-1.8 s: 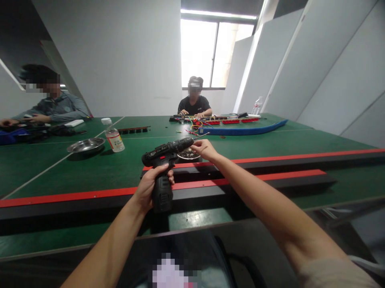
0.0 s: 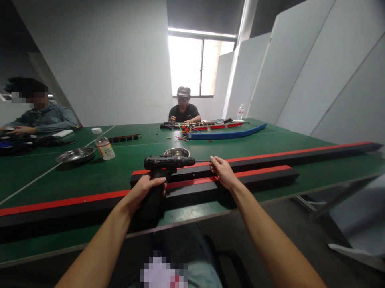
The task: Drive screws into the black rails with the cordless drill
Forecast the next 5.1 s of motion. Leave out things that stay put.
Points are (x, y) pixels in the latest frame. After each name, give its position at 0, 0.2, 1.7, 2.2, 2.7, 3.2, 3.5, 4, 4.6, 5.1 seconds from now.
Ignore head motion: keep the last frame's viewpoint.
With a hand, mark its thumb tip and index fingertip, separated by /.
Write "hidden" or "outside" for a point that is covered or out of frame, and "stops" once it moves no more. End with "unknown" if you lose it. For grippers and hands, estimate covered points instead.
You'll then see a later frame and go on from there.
black cordless drill: (160, 170) (160, 169) (177, 140) (181, 138) (161, 150) (125, 163) (143, 162) (141, 166) stops
black rail with red strip: (176, 194) (176, 194) (176, 194) (176, 194) (175, 194) (160, 194) (155, 195) stops
small screw: (211, 162) (211, 161) (187, 184) (187, 184) hidden hidden hidden hidden hidden hidden
left hand: (166, 179)/(165, 185) (167, 177)/(166, 181) (166, 152)/(164, 138) (167, 147)/(165, 138) (155, 164)/(146, 160) (132, 171)/(128, 175) (149, 168)/(150, 174) (146, 168)/(148, 171) stops
right hand: (211, 156)/(213, 166) (210, 157)/(212, 166) (205, 161)/(206, 168) (206, 158)/(207, 166) (236, 164)/(236, 170) (214, 165)/(215, 168) (202, 166)/(203, 169) (184, 156)/(183, 156) (172, 160)/(171, 158) (174, 155)/(177, 157)

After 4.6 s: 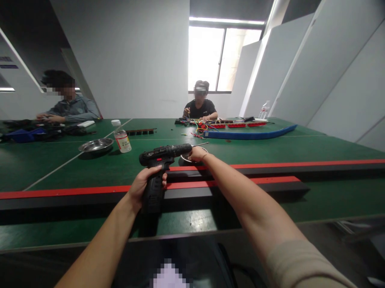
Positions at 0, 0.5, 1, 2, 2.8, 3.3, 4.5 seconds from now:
black cordless drill: (158, 163) (158, 164) (165, 170) (166, 170) (167, 170) (167, 171) (166, 163)
small screw: hidden (193, 154) (228, 165) stops
left hand: (162, 168)/(164, 170) (162, 169)/(165, 171) (171, 178)/(169, 181) (172, 179)/(171, 182) (173, 179)/(171, 181) (174, 180)/(172, 180) (175, 175)/(170, 178)
right hand: (188, 159)/(187, 157) (192, 154)/(195, 157) (229, 158)/(227, 168) (227, 160)/(225, 171) stops

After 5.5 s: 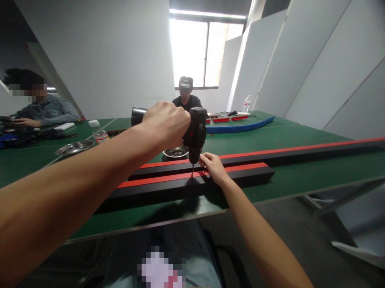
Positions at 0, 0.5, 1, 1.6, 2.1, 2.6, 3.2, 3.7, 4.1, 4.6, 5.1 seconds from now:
black cordless drill: (194, 130) (183, 130) (135, 157) (143, 157) (142, 157) (140, 157) (144, 159) (149, 162) (153, 164) stops
black rail with red strip: (154, 190) (154, 190) (152, 189) (135, 191) (139, 191) stops
small screw: hidden hidden hidden hidden hidden hidden (185, 150) (211, 157) (214, 156) (210, 158) (209, 158)
left hand: (183, 135)/(181, 129) (173, 147)/(169, 131) (146, 168)/(138, 174) (149, 161)/(152, 161) (146, 162)/(150, 161) (145, 162)/(149, 161) (149, 164)/(152, 165) (156, 168)/(156, 171) (158, 171)/(157, 176) stops
right hand: (200, 154)/(200, 162) (211, 153)/(211, 160) (236, 160)/(236, 163) (207, 161)/(208, 161) (172, 149)/(176, 149) (169, 151)/(171, 150) (184, 151)/(187, 156) (212, 155)/(212, 160) (215, 152)/(214, 162) (209, 155)/(210, 164) (210, 157)/(211, 164)

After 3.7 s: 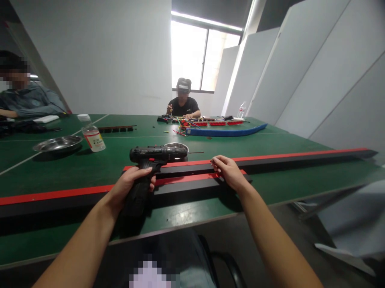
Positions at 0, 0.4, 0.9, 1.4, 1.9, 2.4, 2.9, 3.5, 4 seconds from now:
black cordless drill: (147, 163) (151, 166) (152, 166) (151, 165) (151, 165) (151, 165) (152, 166) (177, 141) (215, 131)
small screw: (212, 161) (215, 160) (211, 162) (211, 162) (210, 162) (211, 161) (213, 163) (212, 176) (213, 177)
left hand: (154, 171)/(154, 174) (156, 174)/(155, 179) (156, 175)/(156, 180) (156, 174)/(155, 180) (156, 175)/(155, 180) (157, 175)/(155, 180) (159, 175)/(158, 177) (177, 155)/(170, 154) (209, 137)/(206, 131)

